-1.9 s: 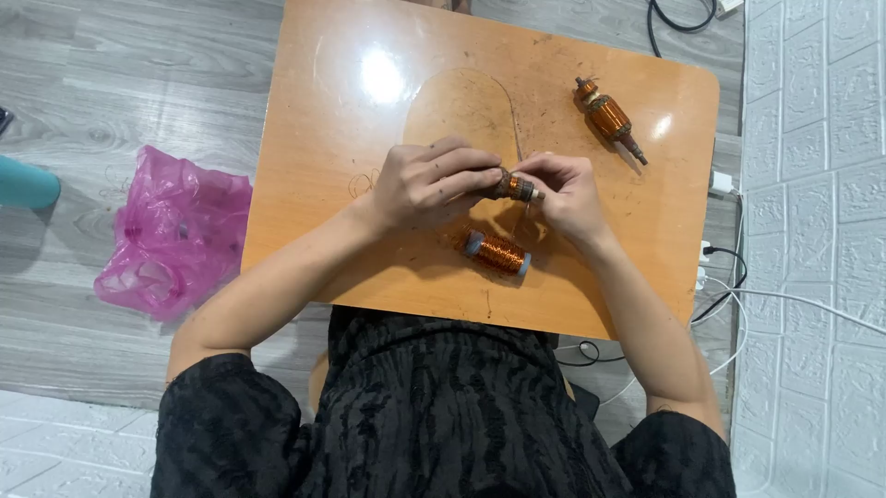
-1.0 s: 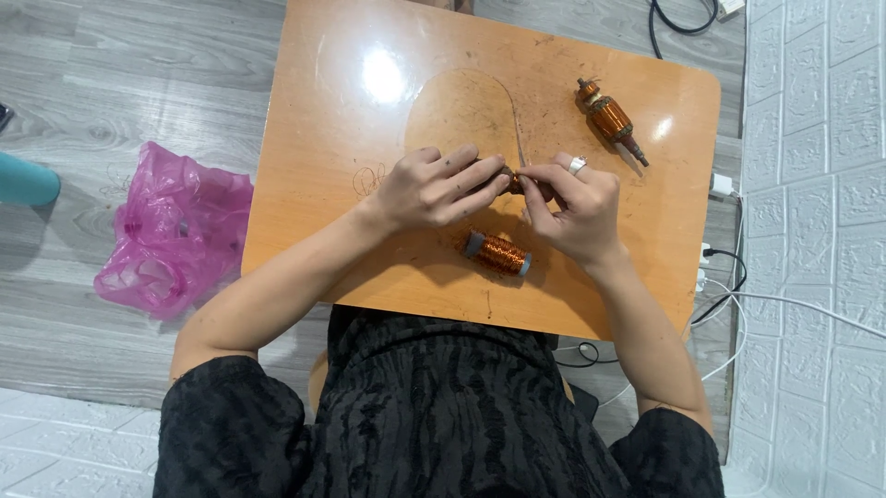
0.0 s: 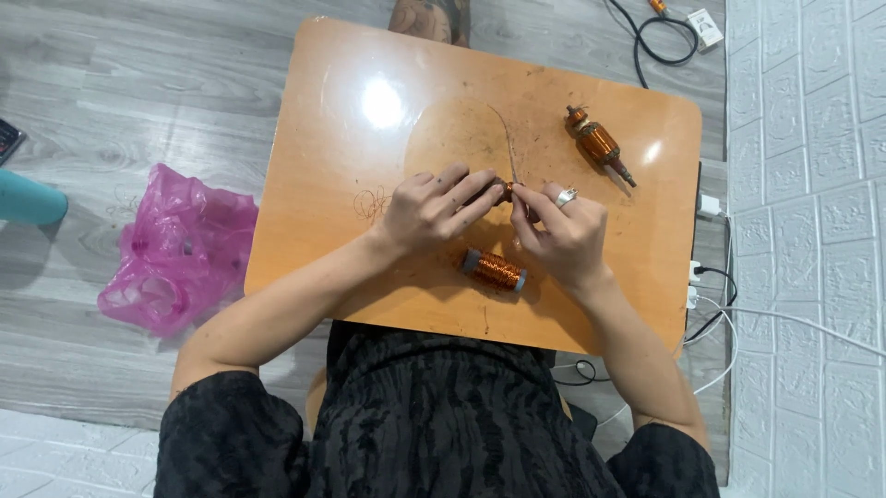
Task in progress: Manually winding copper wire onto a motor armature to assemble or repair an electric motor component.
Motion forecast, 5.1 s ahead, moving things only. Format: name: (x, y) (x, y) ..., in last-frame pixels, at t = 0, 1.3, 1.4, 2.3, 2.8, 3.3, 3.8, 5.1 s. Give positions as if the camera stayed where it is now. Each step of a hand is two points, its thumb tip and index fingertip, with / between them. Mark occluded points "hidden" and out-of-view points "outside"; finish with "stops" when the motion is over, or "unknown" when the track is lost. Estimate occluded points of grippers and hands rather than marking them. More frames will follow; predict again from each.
brown motor armature with partial copper winding: (493, 190) (496, 201) (493, 207) (483, 178) stops
copper wire spool with grey ends: (493, 270) (500, 267) (503, 258) (506, 249) (506, 249) (506, 249) (506, 249) (506, 234)
left hand: (491, 189)/(491, 185) (490, 195)/(496, 189) (487, 195)/(499, 196) (479, 170)/(482, 174) (479, 168)/(483, 170) (478, 168)/(482, 167) (476, 168)/(479, 168) (482, 184)/(485, 158)
right hand: (520, 188)/(515, 190) (522, 187)/(515, 186) (525, 185)/(520, 183) (507, 199)/(500, 200) (508, 199)/(500, 198) (502, 202)/(494, 199) (507, 197)/(498, 196) (508, 194)/(504, 194)

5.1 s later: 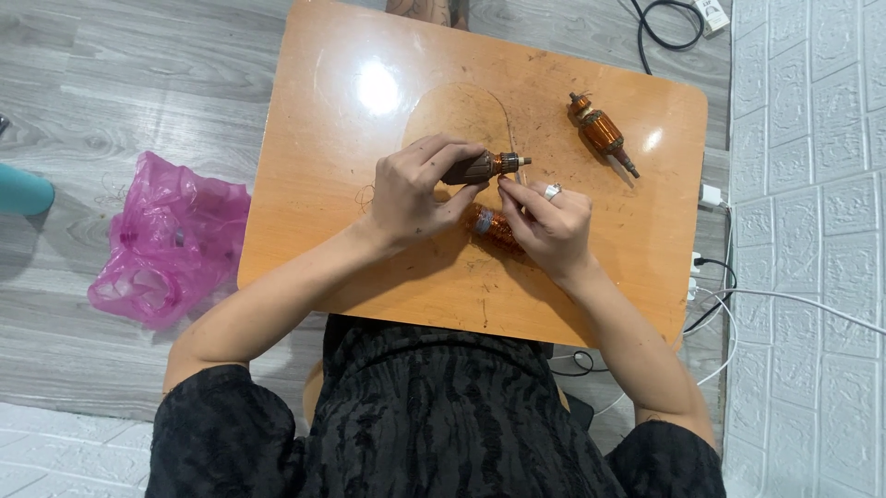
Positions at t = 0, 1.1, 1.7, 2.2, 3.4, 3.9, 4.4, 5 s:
brown motor armature with partial copper winding: (478, 167) (478, 168) (489, 188) (481, 163) (485, 165) (483, 166) (486, 182) (488, 190)
copper wire spool with grey ends: (503, 228) (495, 249) (497, 219) (491, 223) (489, 229) stops
left hand: (478, 176)/(482, 150) (478, 176)/(482, 154) (488, 181)/(485, 183) (472, 159)/(482, 155) (483, 174)/(488, 166) (476, 163)/(481, 158) (492, 183)/(492, 169) (488, 180)/(491, 187)

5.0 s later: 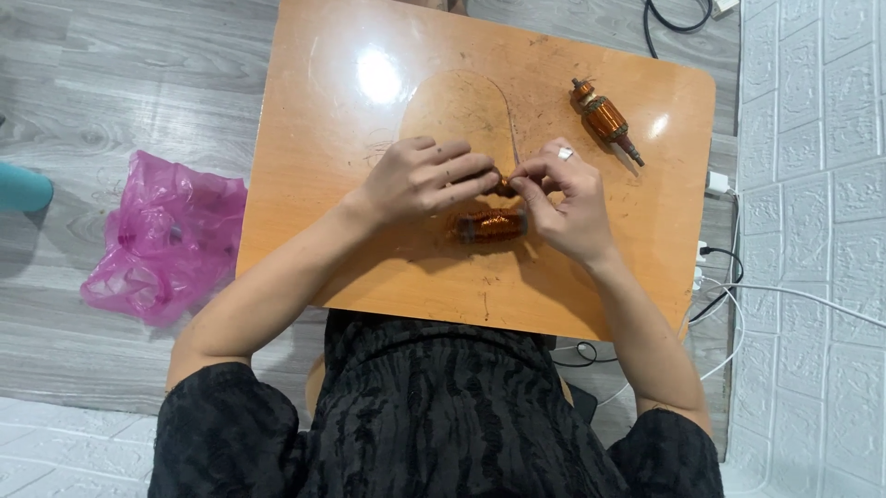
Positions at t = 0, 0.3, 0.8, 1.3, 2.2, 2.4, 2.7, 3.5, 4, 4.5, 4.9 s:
brown motor armature with partial copper winding: (487, 181) (486, 169) (483, 162) (487, 190) (478, 156) (481, 163) (493, 187) (475, 164) (474, 155) (469, 156) (477, 165)
left hand: (487, 171)/(490, 178) (482, 164)/(486, 166) (480, 160)/(484, 152) (494, 190)/(493, 183) (471, 159)/(479, 146) (477, 164)/(484, 152) (489, 183)/(492, 180) (473, 161)/(479, 157) (471, 149)/(475, 150) (463, 157)/(467, 160) (475, 165)/(477, 176)
right hand: (513, 173)/(512, 175) (513, 174)/(511, 177) (500, 188)/(496, 187) (509, 179)/(509, 178) (505, 185)/(491, 180) (502, 186)/(490, 180) (505, 179)/(500, 175) (502, 183)/(497, 186) (490, 200)/(484, 209) (500, 218)/(499, 222) (507, 215)/(502, 215)

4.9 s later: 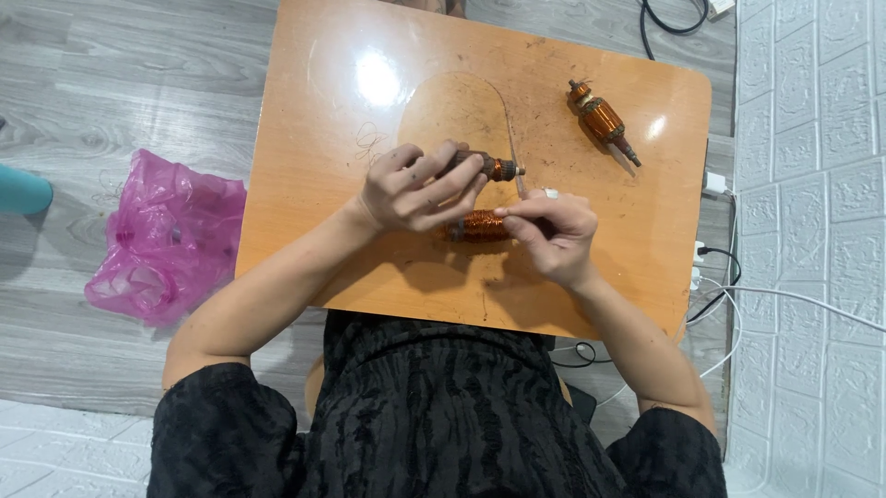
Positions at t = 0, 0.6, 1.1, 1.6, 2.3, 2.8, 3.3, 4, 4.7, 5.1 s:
brown motor armature with partial copper winding: (476, 166) (477, 155) (487, 194) (490, 201) (482, 190) (474, 188) (484, 183) stops
copper wire spool with grey ends: (482, 225) (482, 225) (482, 225) (482, 225) (482, 225) (485, 234) (487, 244) stops
left hand: (475, 166)/(476, 177) (466, 149)/(477, 141) (483, 187)/(490, 188) (489, 200)/(484, 208) (475, 179)/(477, 197) (472, 207)/(477, 171) (492, 192)/(494, 162) (494, 194)/(499, 168) (500, 198)/(497, 162) (496, 211)/(487, 165)
right hand: (507, 216)/(502, 216) (494, 200)/(487, 208) (500, 186)/(496, 183) (512, 194)/(511, 190) (504, 189)/(498, 188) (500, 184)/(494, 186) (500, 186)/(499, 184) (502, 188)/(507, 188) stops

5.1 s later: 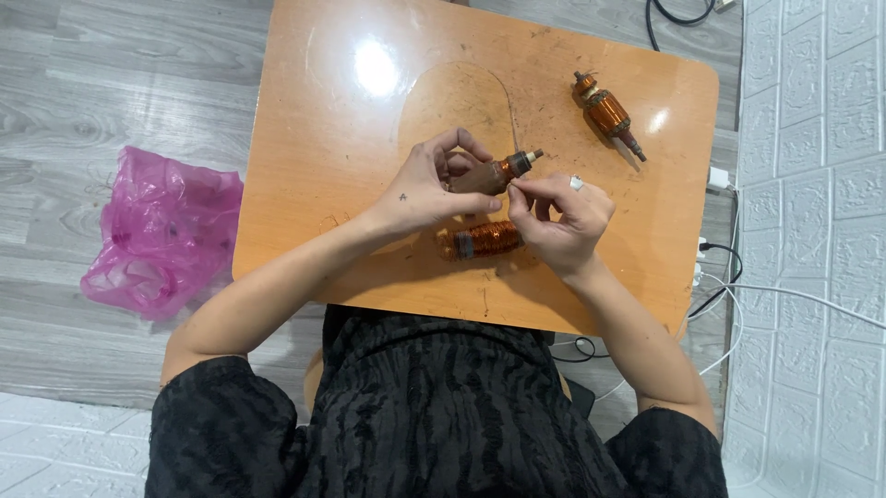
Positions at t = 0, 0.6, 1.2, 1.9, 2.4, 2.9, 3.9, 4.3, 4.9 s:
brown motor armature with partial copper winding: (486, 177) (488, 173) (492, 183) (477, 204) (476, 183) (473, 169) (470, 207) (471, 179) (472, 171)
left hand: (498, 207)/(489, 160) (494, 197)/(491, 161) (489, 201)/(500, 176) (481, 222)/(493, 195) (461, 197)/(476, 169) (480, 184)/(485, 152) (472, 223)/(486, 201) (468, 196)/(478, 168) (480, 187)/(487, 154)
right hand: (511, 181)/(514, 186) (512, 180)/(516, 184) (521, 192)/(523, 191) (509, 184)/(509, 187) (496, 182)/(495, 183) (501, 183)/(497, 183) (506, 183)/(506, 183) (494, 191)/(489, 190) (498, 191)/(495, 191)

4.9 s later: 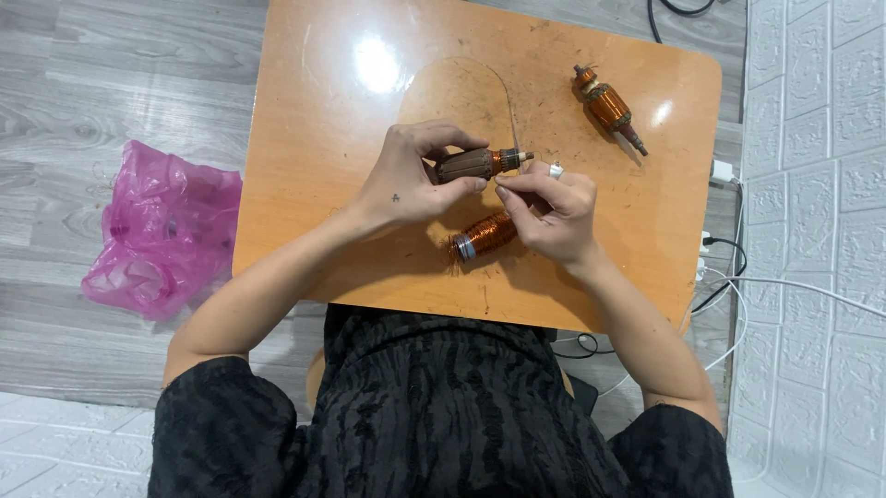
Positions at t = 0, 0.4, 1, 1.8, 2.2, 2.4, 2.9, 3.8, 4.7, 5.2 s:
brown motor armature with partial copper winding: (472, 165) (476, 170) (470, 148) (462, 139) (466, 149) (476, 180) (474, 184) (475, 157) (476, 154) (477, 191)
left hand: (481, 181)/(487, 147) (485, 187)/(491, 150) (481, 162)/(492, 130) (470, 155)/(484, 130) (480, 158)/(491, 126) (482, 192)/(500, 166) (479, 199)/(496, 175) (492, 173)/(497, 147) (491, 166)/(501, 125) (482, 208)/(494, 162)
right hand: (499, 184)/(496, 185) (504, 183)/(502, 183) (497, 183)/(493, 188) (501, 182)/(495, 185) (500, 184)/(494, 186) (497, 184)/(492, 182) (518, 187)/(520, 188) (504, 182)/(500, 185) (503, 191)/(496, 196) (502, 190)/(498, 186)

